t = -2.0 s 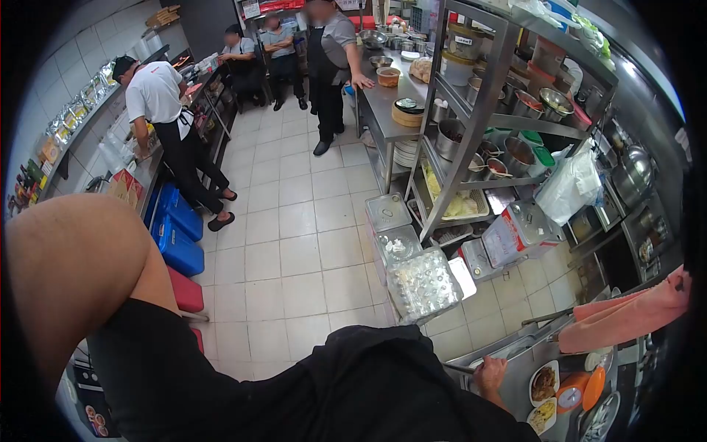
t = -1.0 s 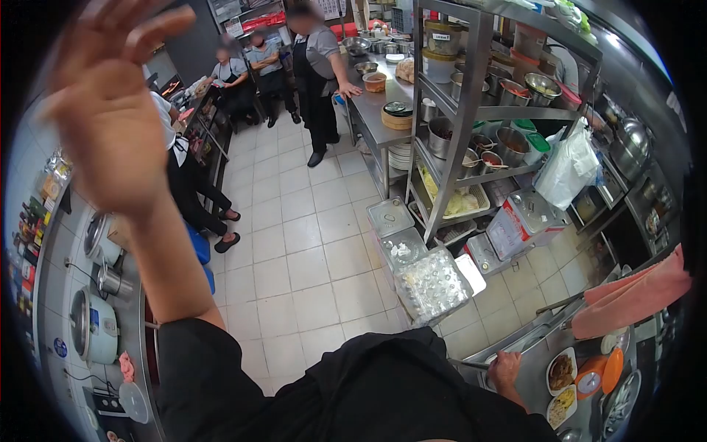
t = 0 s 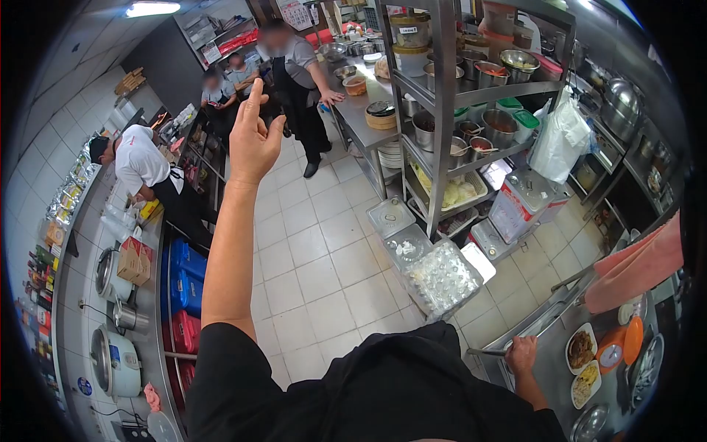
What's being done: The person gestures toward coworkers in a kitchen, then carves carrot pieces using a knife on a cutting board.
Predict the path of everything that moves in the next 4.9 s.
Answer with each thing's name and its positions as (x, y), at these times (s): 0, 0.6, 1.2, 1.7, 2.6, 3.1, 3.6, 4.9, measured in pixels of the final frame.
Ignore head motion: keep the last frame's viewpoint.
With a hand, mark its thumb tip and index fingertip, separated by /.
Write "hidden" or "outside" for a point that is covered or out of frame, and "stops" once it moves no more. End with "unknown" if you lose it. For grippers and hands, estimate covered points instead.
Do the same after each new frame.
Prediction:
left hand: (281, 120)/(257, 78) (288, 122)/(265, 83) (287, 123)/(264, 82) (291, 123)/(270, 81) (294, 120)/(274, 79) (296, 118)/(277, 76) (296, 118)/(276, 78) (298, 123)/(279, 82)

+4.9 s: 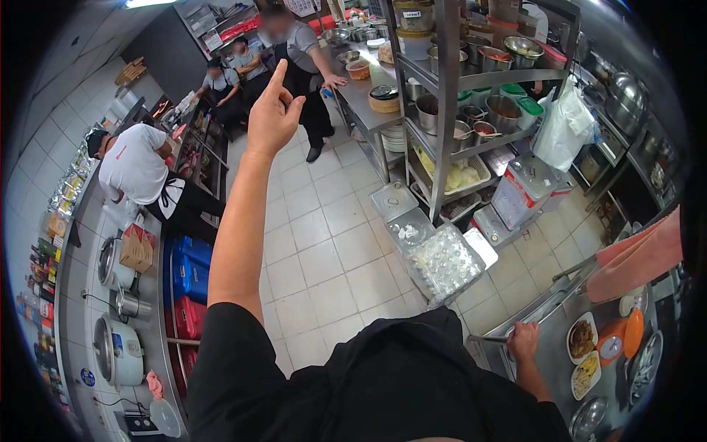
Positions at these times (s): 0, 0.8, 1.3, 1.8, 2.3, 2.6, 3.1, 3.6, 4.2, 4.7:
left hand: (302, 101)/(283, 61) (296, 104)/(279, 66) (300, 110)/(282, 69) (288, 107)/(268, 68) (269, 107)/(249, 69) (248, 109)/(255, 64) (260, 114)/(266, 71) (253, 117)/(256, 71) (254, 116)/(254, 68) (268, 110)/(269, 62)

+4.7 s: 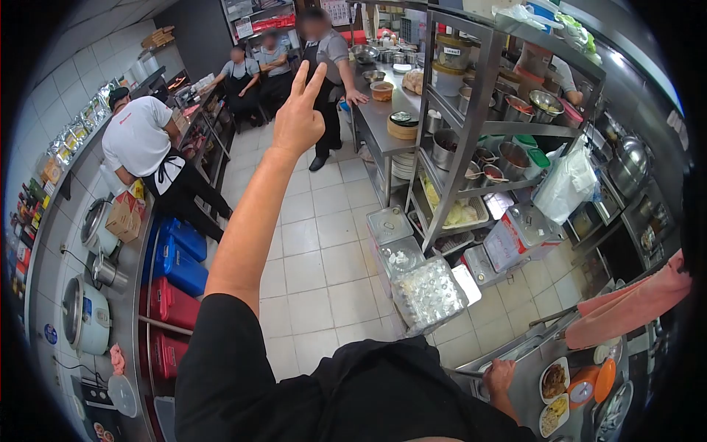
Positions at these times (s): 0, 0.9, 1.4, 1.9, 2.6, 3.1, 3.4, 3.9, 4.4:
left hand: (308, 112)/(323, 65) (325, 319)/(328, 302) (330, 347)/(332, 334) (326, 351)/(329, 339) (321, 352)/(322, 341) (321, 344)/(323, 334) (319, 347)/(323, 337) stops
right hand: (491, 367)/(493, 367) (491, 367)/(493, 366) (491, 367)/(492, 367) (454, 342)/(458, 335) (413, 423)/(323, 390) (409, 402)/(338, 365) (409, 408)/(339, 379) (417, 357)/(360, 339) (436, 364)/(376, 332)

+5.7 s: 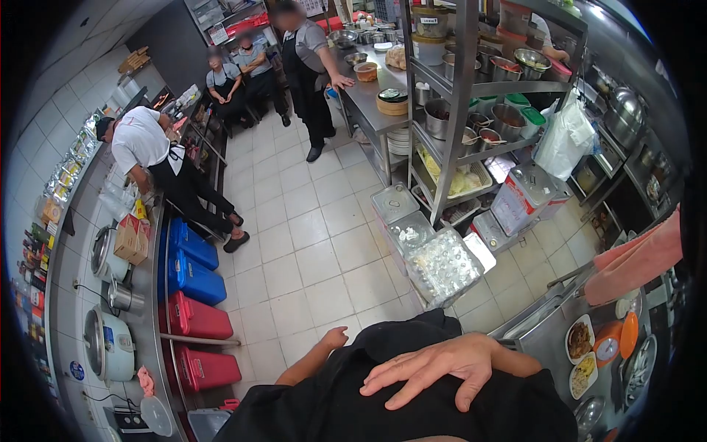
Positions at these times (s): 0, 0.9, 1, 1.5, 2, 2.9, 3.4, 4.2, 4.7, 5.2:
left hand: (345, 337)/(347, 327) (344, 342)/(344, 332) (345, 345)/(343, 335) (344, 351)/(348, 347) (353, 337)/(354, 328) (367, 385)/(364, 372) (351, 403)/(349, 393) (326, 403)/(324, 390) (331, 380)/(331, 368) (328, 401)/(332, 392)
right hand: (473, 411)/(388, 406) (362, 238)/(349, 108) (352, 258)/(338, 152) (464, 346)/(467, 342) (464, 356)/(465, 348) (417, 251)/(421, 203) (411, 355)/(414, 326) (302, 407)/(293, 360) outside (286, 394)/(294, 347)

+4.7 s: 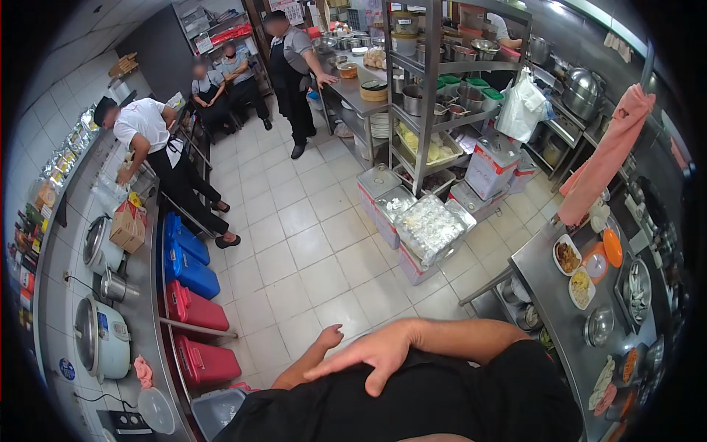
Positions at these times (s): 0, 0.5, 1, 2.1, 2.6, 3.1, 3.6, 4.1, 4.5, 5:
left hand: (343, 336)/(340, 326) (342, 362)/(344, 354) (341, 352)/(343, 342) (492, 402)/(496, 397) (575, 427)/(583, 423) (597, 440)/(606, 435) unknown
right hand: (372, 397)/(304, 363) (333, 260)/(331, 230) (477, 386)/(479, 393) outside outside outside unknown

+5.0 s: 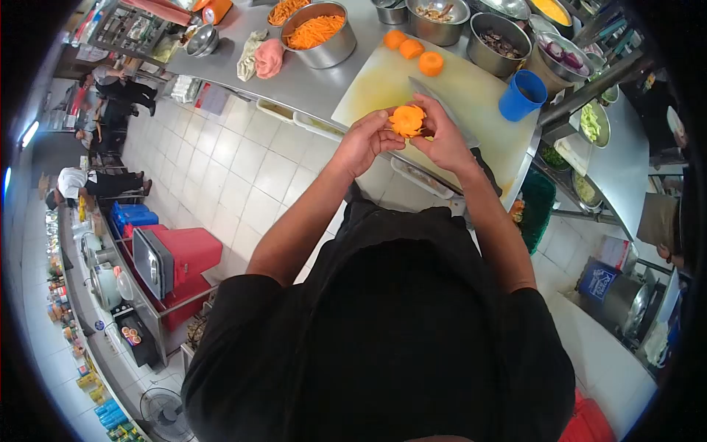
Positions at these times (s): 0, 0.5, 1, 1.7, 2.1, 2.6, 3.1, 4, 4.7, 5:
flower-carved carrot piece: (407, 120) (390, 110) (393, 127) (398, 124) (385, 116) (381, 107) (368, 102) (346, 94) (326, 93) (324, 90)
left hand: (382, 111)/(398, 111) (363, 111)/(379, 105) (369, 125)/(377, 117) (381, 123)/(387, 105) (371, 117)/(379, 102) (371, 109)/(369, 94) (355, 101)/(355, 92) (324, 94)/(345, 88) (309, 100)/(310, 73) (314, 101)/(309, 73)
right hand: (411, 137)/(411, 96) (403, 128)/(402, 91) (410, 130)/(407, 119) (419, 110)/(412, 111) (457, 137)/(458, 132) (476, 166)/(483, 150) (476, 169)/(478, 146) (474, 168)/(477, 150) (473, 170)/(476, 150) (457, 145)/(462, 132)

